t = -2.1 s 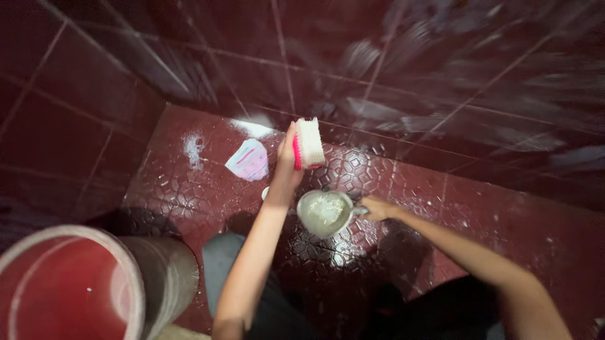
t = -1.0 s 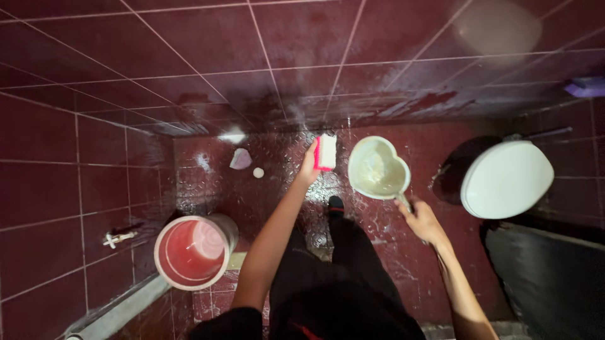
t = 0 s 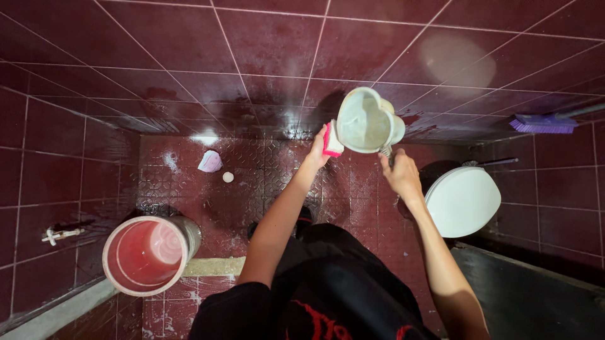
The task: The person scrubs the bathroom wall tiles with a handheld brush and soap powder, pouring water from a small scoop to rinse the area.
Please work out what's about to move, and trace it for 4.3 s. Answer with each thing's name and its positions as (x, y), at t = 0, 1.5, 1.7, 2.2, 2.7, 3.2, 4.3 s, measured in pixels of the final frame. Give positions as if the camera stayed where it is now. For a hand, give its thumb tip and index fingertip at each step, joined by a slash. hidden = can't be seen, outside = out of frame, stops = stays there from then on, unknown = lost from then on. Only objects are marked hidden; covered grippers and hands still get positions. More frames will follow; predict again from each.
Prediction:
pink and white scrub brush: (333, 139) (259, 131) (232, 146) (183, 176) (121, 205) (81, 222) (62, 227)
pale heart-shaped water scoop: (369, 121) (379, 182) (365, 183) (350, 134) (322, 185) (240, 134) (185, 113)
left hand: (325, 125)/(338, 125) (244, 119)/(262, 114) (214, 136)/(233, 130) (162, 170)/(179, 158) (97, 200)/(120, 189) (53, 217)/(82, 204) (32, 227)/(58, 210)
right hand: (380, 156)/(392, 161) (386, 198)/(384, 205) (368, 194)/(369, 202) (356, 152)/(355, 161) (323, 193)/(324, 203) (247, 147)/(248, 155) (198, 125)/(202, 135)

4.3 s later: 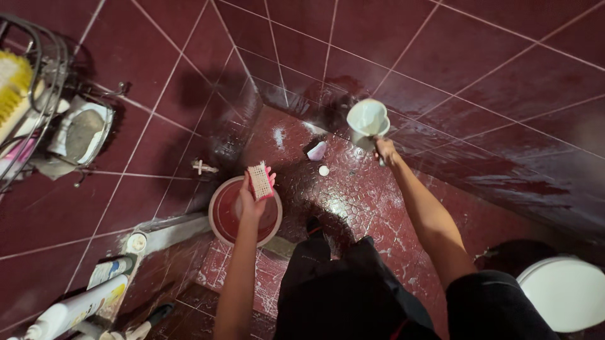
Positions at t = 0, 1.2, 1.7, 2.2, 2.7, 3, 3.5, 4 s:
pink and white scrub brush: (260, 181) (247, 191) (263, 190) (302, 189) (345, 200) (381, 199) (428, 213) (409, 204)
pale heart-shaped water scoop: (368, 121) (330, 102) (379, 165) (427, 195) (456, 188) (479, 265) (502, 215) (503, 259)
left hand: (245, 172)/(261, 166) (231, 185)/(246, 176) (248, 182)/(263, 175) (289, 179)/(305, 176) (334, 187)/(349, 185) (374, 184)/(388, 185) (426, 196)/(438, 201) (406, 188)/(419, 192)
right hand: (375, 135)/(372, 144) (338, 114)/(339, 124) (385, 179)/(382, 188) (423, 201)/(424, 209) (462, 207)/(455, 214) (478, 275)/(471, 280) (503, 228)/(495, 235) (505, 272)/(495, 276)

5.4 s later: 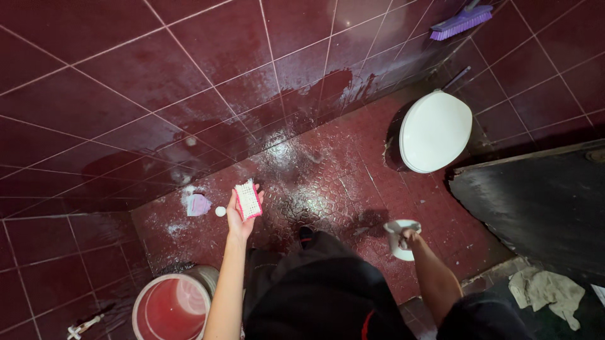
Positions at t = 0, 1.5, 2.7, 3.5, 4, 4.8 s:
pink and white scrub brush: (248, 200) (181, 298) outside (167, 336) (125, 277) (89, 277)
pale heart-shaped water scoop: (403, 238) (235, 194) (196, 286) (143, 279) (145, 226) (129, 261)
left hand: (232, 190)/(250, 184) (162, 306)/(172, 285) outside outside/(155, 334) (116, 290)/(116, 273) (81, 293)/(77, 280)
right hand: (396, 218)/(392, 226) (255, 197)/(261, 199) (211, 284)/(212, 281) (179, 260)/(178, 259) (163, 216)/(163, 216) (101, 238)/(102, 242)

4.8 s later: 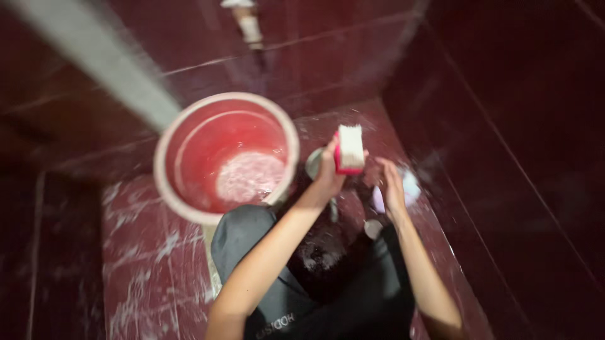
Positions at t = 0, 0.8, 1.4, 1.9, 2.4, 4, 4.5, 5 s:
pink and white scrub brush: (350, 149) (508, 154) (524, 237) outside hidden outside outside (573, 237)
left hand: (334, 134)/(352, 133) (494, 118)/(509, 129) (486, 193)/(489, 195) (462, 218)/(465, 221) (477, 190)/(481, 195) (453, 198)/(455, 201) (480, 184)/(484, 183) (568, 112)/(594, 65)
right hand: (387, 168)/(377, 162) (538, 146)/(512, 139) (551, 245)/(557, 235) outside unknown

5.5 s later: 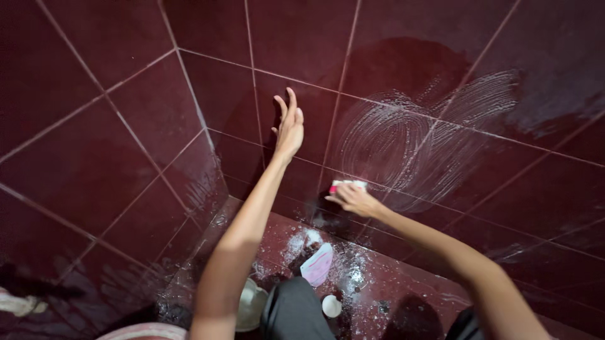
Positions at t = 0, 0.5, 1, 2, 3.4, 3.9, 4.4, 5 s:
pink and white scrub brush: (348, 188) (331, 178) (306, 126) (325, 126) (318, 119) (423, 173) (414, 249) (407, 288)
left hand: (298, 106)/(288, 88) (282, 103)/(283, 91) (254, 188)/(257, 182) (229, 186)/(239, 177) (224, 203)/(236, 195) (251, 193)/(263, 188) (286, 195)/(295, 192) (329, 232)/(331, 225)
right hand: (333, 198)/(323, 186) (330, 192)/(318, 187) (305, 143)/(287, 135) (318, 140)/(304, 134) (306, 142)/(295, 135) (413, 187)/(409, 183) (403, 256)/(398, 248) (402, 294)/(397, 288)

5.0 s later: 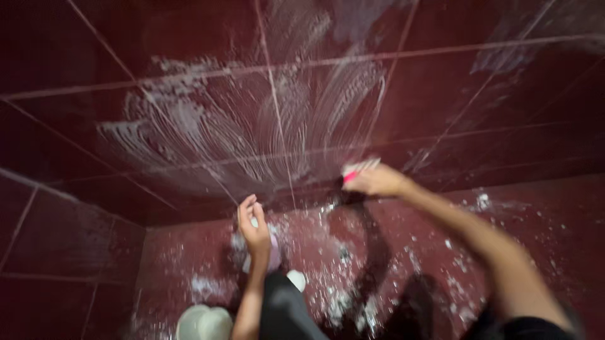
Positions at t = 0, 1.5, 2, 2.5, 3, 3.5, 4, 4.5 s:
pink and white scrub brush: (360, 171) outside (482, 106) (427, 99) (510, 88) (418, 138) (419, 127) (587, 117)
left hand: (256, 201)/(253, 193) (293, 203)/(289, 194) (288, 218)/(285, 206) (326, 182)/(321, 169) (344, 141)/(307, 104) (358, 142)/(339, 102) (352, 143)/(342, 113) (329, 135)/(317, 114)
right hand: (361, 179)/(353, 178) (523, 27)/(534, 3) (488, 104)/(490, 97) (428, 108)/(428, 102) (487, 96)/(508, 90) (402, 154)/(414, 138) (399, 145)/(416, 129) (554, 117)/(584, 116)

